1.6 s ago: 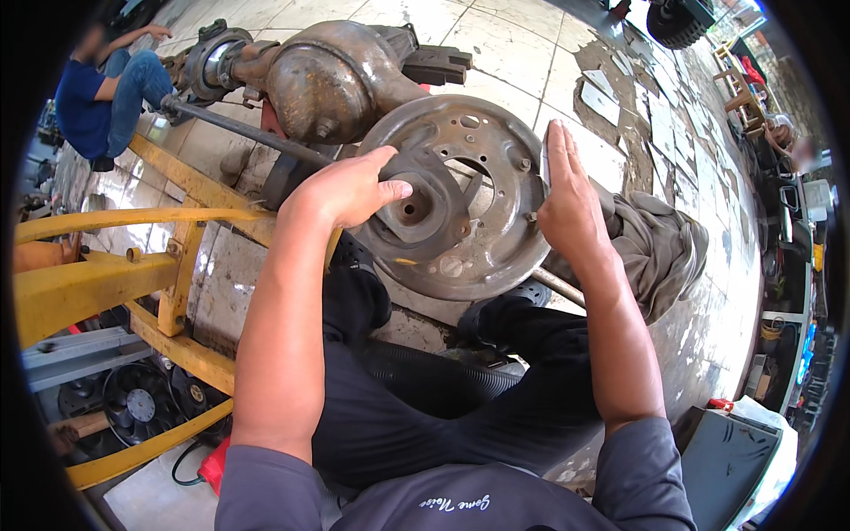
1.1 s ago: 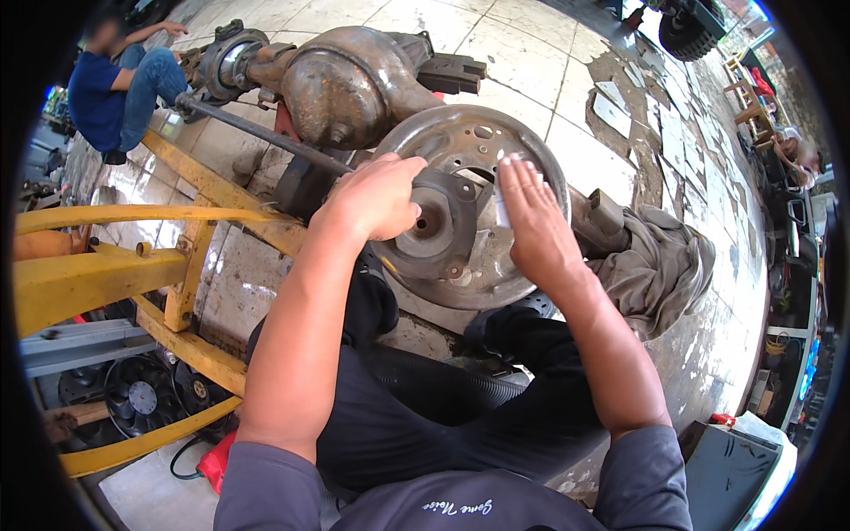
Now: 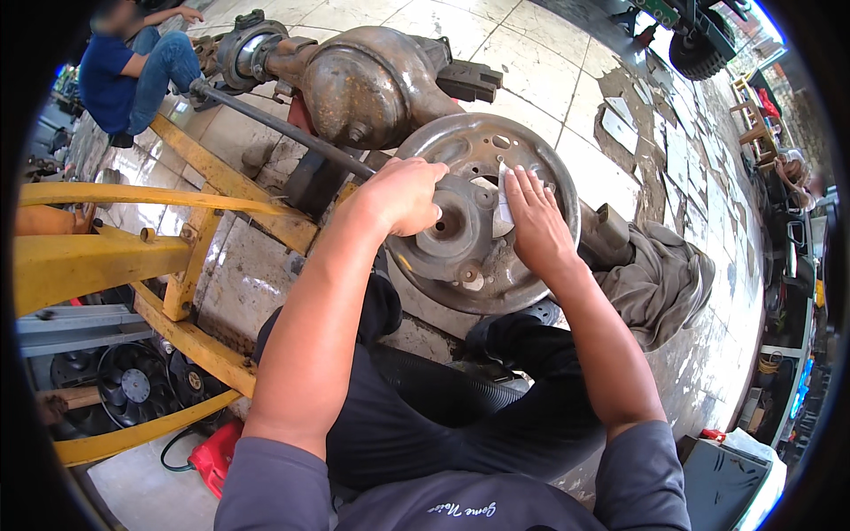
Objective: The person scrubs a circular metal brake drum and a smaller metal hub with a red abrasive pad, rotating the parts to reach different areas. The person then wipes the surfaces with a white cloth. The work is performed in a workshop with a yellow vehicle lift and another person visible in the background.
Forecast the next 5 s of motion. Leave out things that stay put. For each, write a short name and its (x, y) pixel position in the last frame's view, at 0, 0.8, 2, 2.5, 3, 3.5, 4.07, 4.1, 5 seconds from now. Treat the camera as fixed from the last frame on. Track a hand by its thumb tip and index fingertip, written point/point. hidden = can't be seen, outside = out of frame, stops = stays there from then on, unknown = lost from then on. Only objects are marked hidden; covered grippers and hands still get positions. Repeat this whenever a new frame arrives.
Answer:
red sandpaper with white backing: (505, 202) (480, 211) (497, 222) (510, 218) (516, 219) (511, 221) (503, 216) stops
left hand: (433, 215)/(439, 169) (424, 213)/(418, 161) (440, 212)/(449, 173) unknown
right hand: (522, 212)/(509, 169) (508, 221)/(490, 173) (520, 258)/(494, 197) (486, 231)/(496, 196) (493, 208)/(509, 208) (503, 190)/(514, 193) (495, 208)/(508, 202) (494, 211)/(505, 204) (492, 204)/(502, 198)

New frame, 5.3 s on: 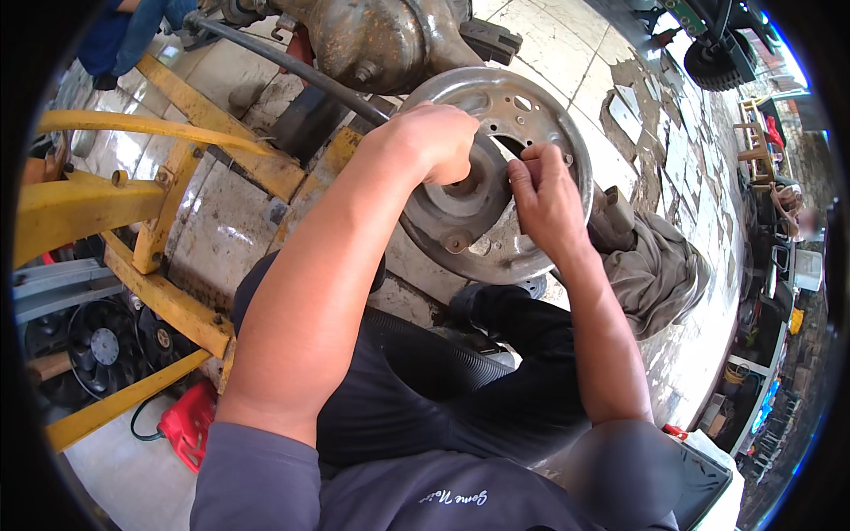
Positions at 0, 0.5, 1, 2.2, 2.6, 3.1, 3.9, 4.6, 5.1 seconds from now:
red sandpaper with white backing: (529, 177) (531, 191) (523, 193) (515, 197) (522, 193) (514, 182) (520, 170) (533, 168) (516, 169)
right hand: (515, 168)/(531, 157) (533, 198)/(525, 182) (529, 200)/(515, 181) (521, 206)/(510, 187) (528, 201)/(517, 183) (521, 194)/(514, 180) (519, 181)/(519, 173) (542, 170)/(529, 161) (539, 171)/(516, 162)

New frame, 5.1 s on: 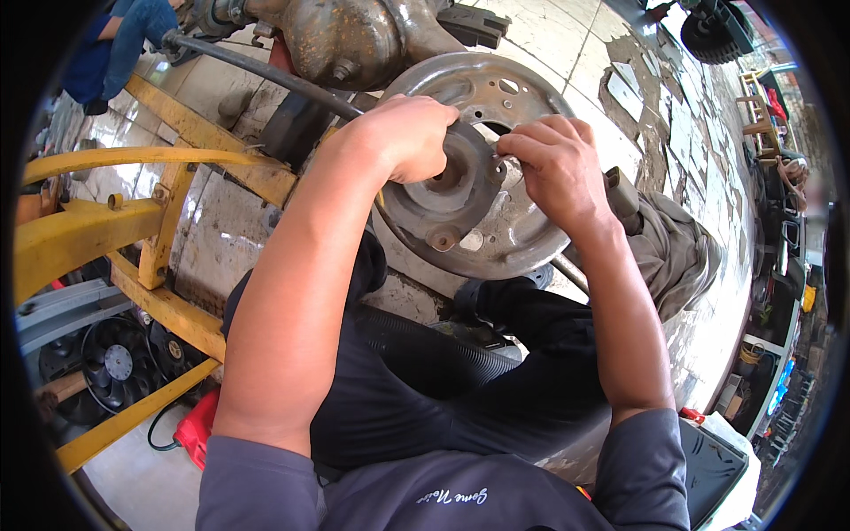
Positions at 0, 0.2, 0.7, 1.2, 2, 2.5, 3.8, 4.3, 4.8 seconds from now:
red sandpaper with white backing: (506, 157) (501, 164) (512, 158) (519, 153) (511, 152) (515, 149) (546, 169) (509, 162) (509, 164)
right hand: (531, 156)/(506, 149) (530, 158)/(504, 152) (531, 158)/(508, 152) (533, 154)/(515, 147) (523, 154)/(508, 143) (521, 157)/(509, 141) (529, 182)/(540, 162) (510, 198)/(494, 145) (503, 194)/(498, 144)

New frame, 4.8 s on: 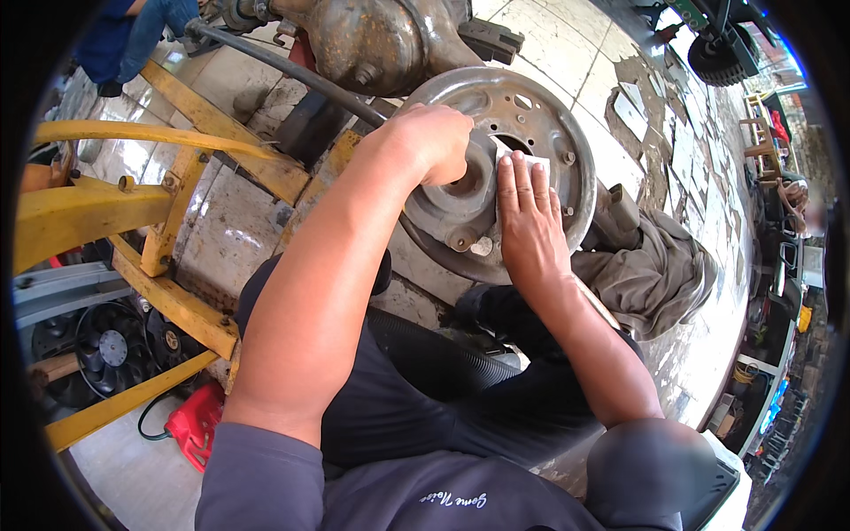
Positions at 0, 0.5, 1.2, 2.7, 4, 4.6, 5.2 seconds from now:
red sandpaper with white backing: (519, 175) (529, 173) (528, 177) (527, 185) (540, 171) (529, 169) (529, 174)
right hand: (511, 204)/(510, 156) (522, 202)/(520, 154) (516, 205)/(516, 158) (516, 217)/(516, 170) (526, 194)/(527, 147) (516, 193)/(516, 146) (515, 199)/(517, 152)

